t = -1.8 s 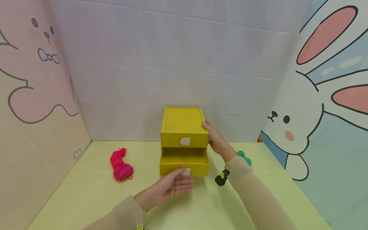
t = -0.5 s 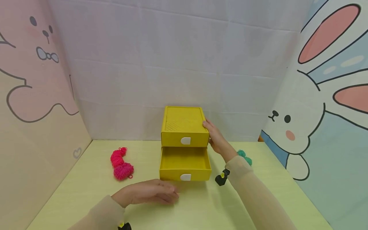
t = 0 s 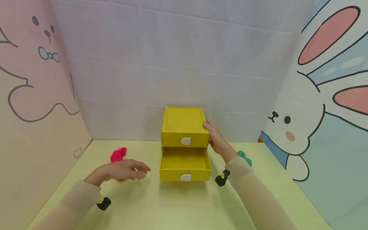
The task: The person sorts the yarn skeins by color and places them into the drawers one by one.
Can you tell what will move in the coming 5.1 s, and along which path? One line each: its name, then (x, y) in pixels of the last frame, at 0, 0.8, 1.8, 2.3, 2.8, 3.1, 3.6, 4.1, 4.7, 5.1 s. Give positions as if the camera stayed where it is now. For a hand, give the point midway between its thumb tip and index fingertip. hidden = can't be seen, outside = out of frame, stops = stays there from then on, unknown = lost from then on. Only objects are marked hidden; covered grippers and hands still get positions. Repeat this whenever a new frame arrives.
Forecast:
long red-pink yarn skein: (118, 155) (118, 155) (122, 157) (127, 149) (142, 146) (158, 151) (180, 156) (192, 160) (196, 163) (197, 163)
left hand: (146, 174) (117, 152) (123, 156) (128, 149) (143, 145) (158, 150) (180, 156) (192, 160) (198, 164) (199, 164)

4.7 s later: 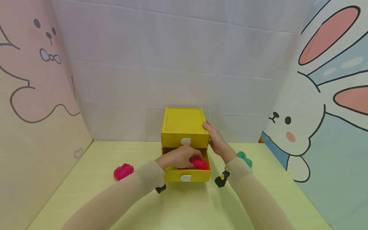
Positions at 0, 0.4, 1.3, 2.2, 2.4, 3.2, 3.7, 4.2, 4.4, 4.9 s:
round magenta yarn skein: (124, 172) (124, 172) (124, 172) (124, 172) (124, 172) (128, 171) (137, 158) (152, 151) (157, 152) (165, 155)
left hand: (198, 164) (199, 164) (165, 150) (132, 165) (128, 167) (132, 171) (141, 161) (156, 154) (161, 155) (168, 157)

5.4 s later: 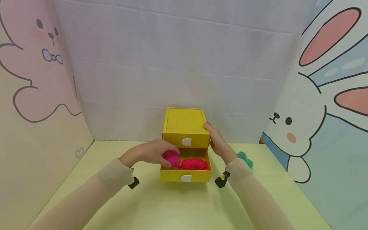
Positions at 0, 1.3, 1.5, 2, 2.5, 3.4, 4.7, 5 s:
yellow middle drawer with white handle: (186, 169) (186, 169) (186, 169) (186, 169) (186, 169) (186, 169) (186, 164) (185, 160)
left hand: (173, 161) (178, 166) (178, 163) (179, 165) (181, 169) (187, 185) (189, 170) (189, 165)

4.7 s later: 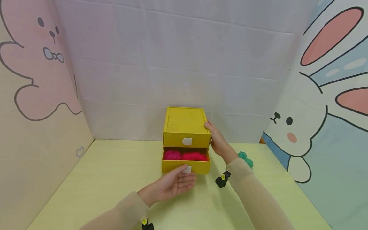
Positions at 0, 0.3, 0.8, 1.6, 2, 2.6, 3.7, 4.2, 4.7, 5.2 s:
yellow middle drawer with white handle: (186, 163) (186, 159) (186, 156) (187, 154) stops
left hand: (190, 170) (190, 165) (189, 159) (189, 156) (189, 155) (189, 156) (179, 153) (168, 130) (164, 116) (166, 117)

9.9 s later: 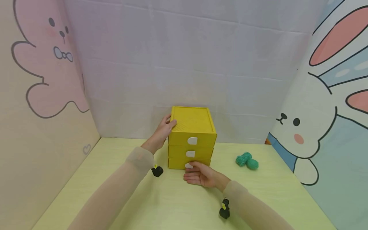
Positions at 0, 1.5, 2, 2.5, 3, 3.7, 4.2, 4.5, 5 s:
yellow bottom drawer with white handle: (189, 164) (190, 175) (190, 179) stops
right hand: (186, 168) (187, 187) (187, 193) unknown

